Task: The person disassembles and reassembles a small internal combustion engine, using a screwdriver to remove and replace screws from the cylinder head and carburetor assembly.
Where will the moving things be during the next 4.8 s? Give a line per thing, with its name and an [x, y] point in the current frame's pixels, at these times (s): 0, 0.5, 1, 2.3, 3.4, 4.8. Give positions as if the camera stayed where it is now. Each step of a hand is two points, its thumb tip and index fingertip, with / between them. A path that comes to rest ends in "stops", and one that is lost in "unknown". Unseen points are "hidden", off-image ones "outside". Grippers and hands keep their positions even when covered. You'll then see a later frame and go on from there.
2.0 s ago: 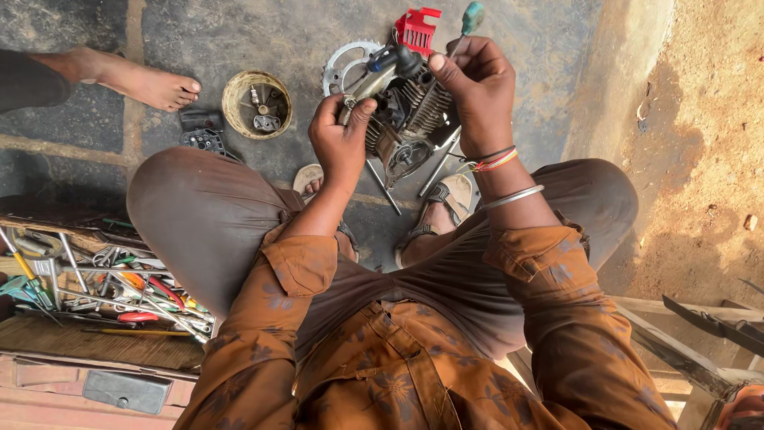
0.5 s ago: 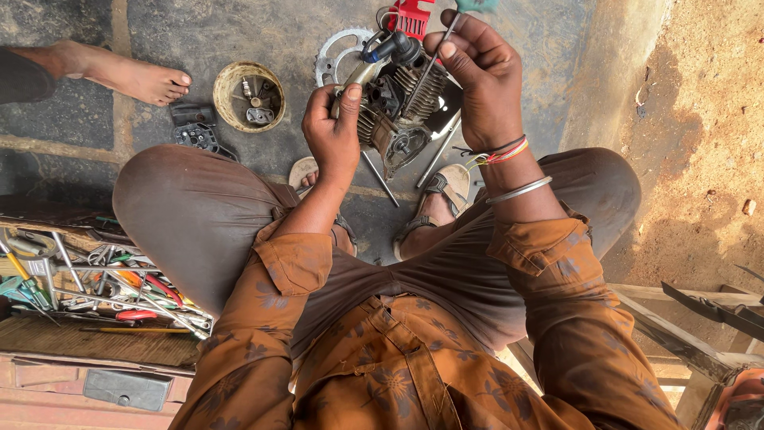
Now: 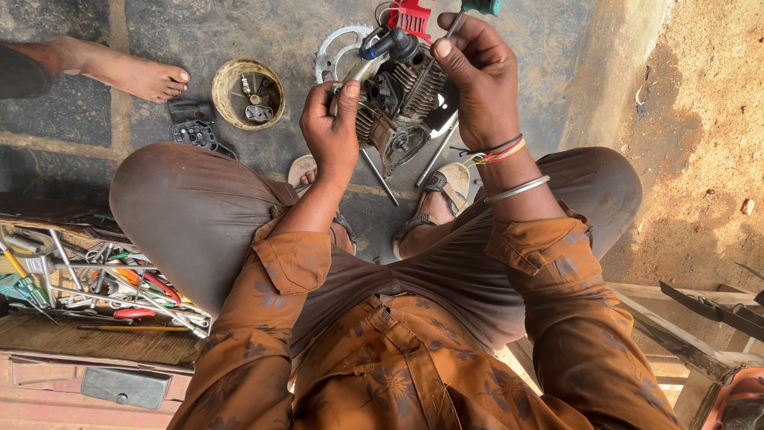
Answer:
small finned engine block: [399, 99] [398, 99] [398, 100] [400, 100] [386, 94] [377, 104]
green T-handle screwdriver: [446, 38] [443, 37] [444, 40] [447, 44] [468, 66] [443, 93]
left hand: [355, 87]/[347, 92] [354, 86]/[346, 90] [354, 88]/[346, 91] [356, 89]/[348, 92] [323, 81]/[331, 90] [314, 79]/[329, 87]
right hand: [439, 46]/[443, 14] [441, 50]/[446, 12] [448, 45]/[449, 10] [453, 42]/[451, 19] [448, 76]/[467, 53] [418, 117]/[428, 112]

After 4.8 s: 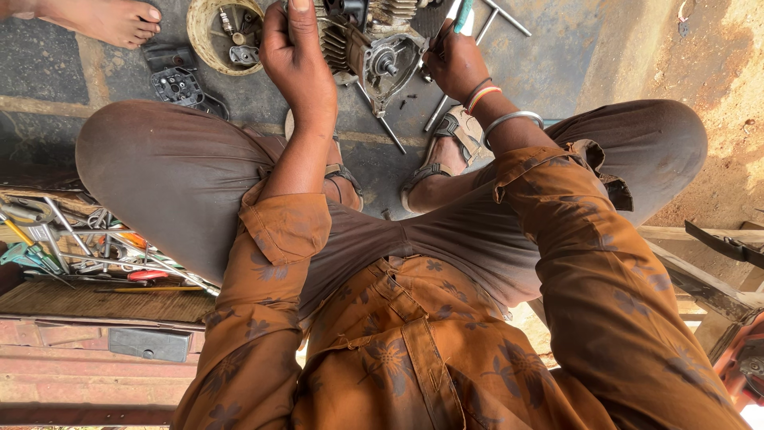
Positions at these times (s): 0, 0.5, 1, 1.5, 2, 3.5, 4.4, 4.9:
small finned engine block: [375, 38] [371, 87] [283, 91] [356, 87] [392, 73] [519, 205] [511, 214] [555, 193]
green T-handle screwdriver: [456, 21] hidden hidden hidden hidden [749, 272] [699, 242] [727, 233]
left hand: [297, 9]/[316, 19] [319, 7]/[363, 45] [287, 4]/[345, 38] [322, 20]/[361, 40] [321, 28]/[390, 34] [473, 263]/[507, 146] [470, 261]/[512, 174] [512, 241]/[540, 143]
right hand: [427, 54]/[438, 47] [420, 38]/[427, 32] [447, 33]/[456, 46] [419, 28]/[406, 17] outside outside [675, 254]/[728, 219] [750, 255]/[753, 218]

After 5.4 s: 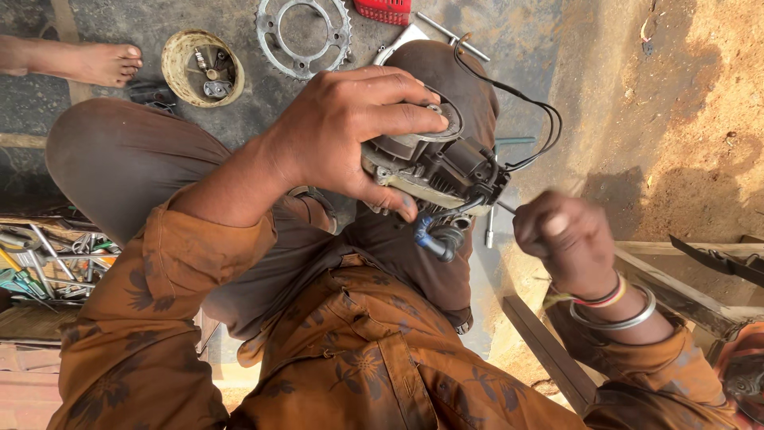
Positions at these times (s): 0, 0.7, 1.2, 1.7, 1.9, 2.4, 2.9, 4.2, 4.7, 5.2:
small finned engine block: [434, 167] [401, 149] [405, 138] [345, 46] [338, 28] [353, 50] [348, 37] [333, 26] [332, 23] [351, 25]
green T-handle screwdriver: [513, 211] [467, 231] [519, 211] outside outside outside outside outside outside outside
left hand: [406, 219]/[433, 121] [417, 174]/[435, 104] [395, 141]/[409, 74] [273, 27]/[315, 21] [267, 20]/[300, 10] [296, 36]/[315, 33] [284, 32]/[303, 40] [279, 29]/[295, 16] [279, 29]/[293, 17] [287, 32]/[298, 23]
right hand: [577, 199]/[540, 224] [446, 268]/[473, 262] [505, 266]/[532, 170] outside outside outside outside outside outside outside

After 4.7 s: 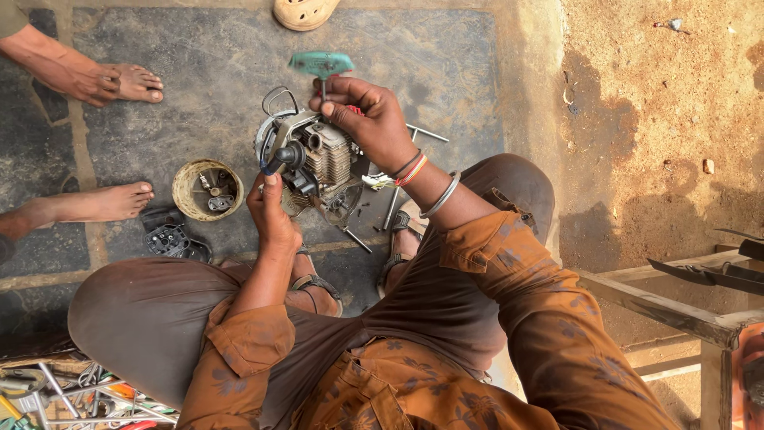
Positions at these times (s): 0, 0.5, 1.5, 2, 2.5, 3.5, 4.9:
small finned engine block: [313, 161] [328, 160] [322, 165] [323, 163] [320, 167] [328, 194] [339, 199]
green T-handle screwdriver: [322, 84] [336, 79] [328, 98] [330, 103] [356, 94] [437, 154] [456, 160]
left hand: [272, 174]/[282, 161] [279, 174]/[285, 163] [280, 177]/[284, 162] [281, 179]/[283, 163] [287, 197]/[276, 162] [307, 254]/[275, 177] [308, 265]/[285, 175]
right hand: [325, 111]/[320, 88] [331, 108]/[328, 88] [326, 111]/[331, 108] [331, 110]/[329, 95] [338, 113]/[345, 110] [395, 180]/[398, 150] [410, 189]/[417, 151]

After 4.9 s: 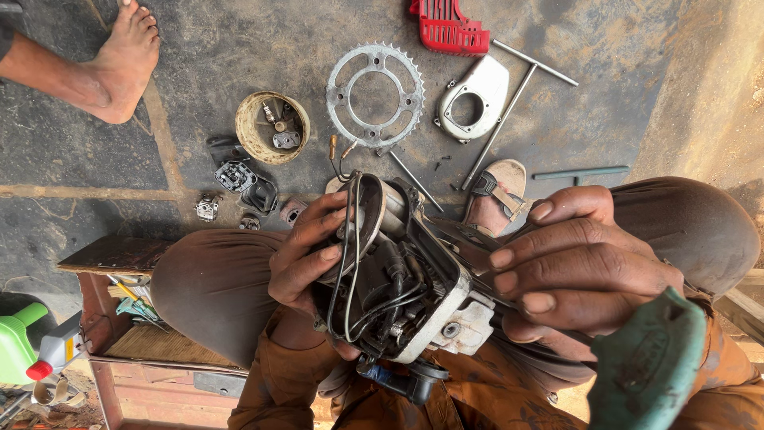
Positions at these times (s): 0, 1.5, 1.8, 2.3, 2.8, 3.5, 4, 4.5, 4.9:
small finned engine block: [403, 277] [405, 269] [404, 268] [401, 268] [401, 257] [290, 196] [318, 257] [335, 233] [345, 225]
green T-handle screwdriver: [597, 340] [561, 345] [553, 340] [598, 327] [609, 237] [489, 172] [440, 167] stops
left hand: [355, 358]/[333, 253] [357, 344]/[341, 238] [358, 342]/[345, 234] [350, 342]/[335, 233] [354, 330]/[338, 228] [230, 278]/[198, 210] [245, 320]/[230, 223] [259, 299]/[251, 203] [270, 285]/[262, 195]
right hand: [505, 330]/[534, 306] [497, 329]/[518, 316] [482, 322]/[497, 303] [517, 324]/[541, 293] [637, 263]/[651, 227] [480, 117]/[498, 101] [437, 126]/[447, 114] [459, 129]/[453, 133] [462, 103]/[459, 105]

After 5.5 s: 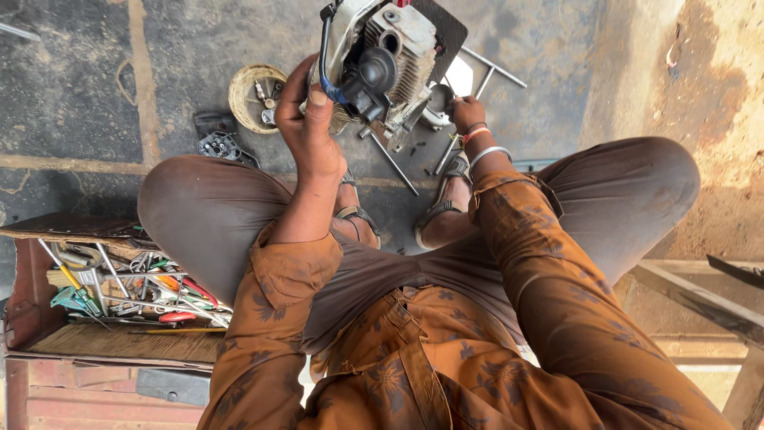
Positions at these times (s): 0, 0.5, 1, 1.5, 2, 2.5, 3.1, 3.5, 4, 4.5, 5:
small finned engine block: [384, 66] [404, 88] [557, 214] [590, 203] [598, 205] [591, 191] [470, 129] [443, 119] [453, 139] [445, 144] [461, 115]
left hand: [319, 102]/[317, 59] [332, 88]/[357, 68] [531, 258]/[504, 171] [545, 236]/[627, 169] [550, 244]/[624, 147] [565, 257]/[626, 162] [406, 162]/[433, 108] [402, 159]/[381, 67] [412, 165]/[388, 105] [397, 170]/[377, 116] [405, 176]/[367, 88]
right hand: [447, 85]/[448, 92] [506, 78]/[529, 13] [520, 251]/[639, 156] [576, 215]/[654, 132] [665, 206]/[669, 139] [633, 156]/[643, 137] [661, 229]/[695, 97] [509, 140]/[463, 89] [484, 176]/[470, 99] [452, 217]/[466, 119] [472, 178]/[521, 76]

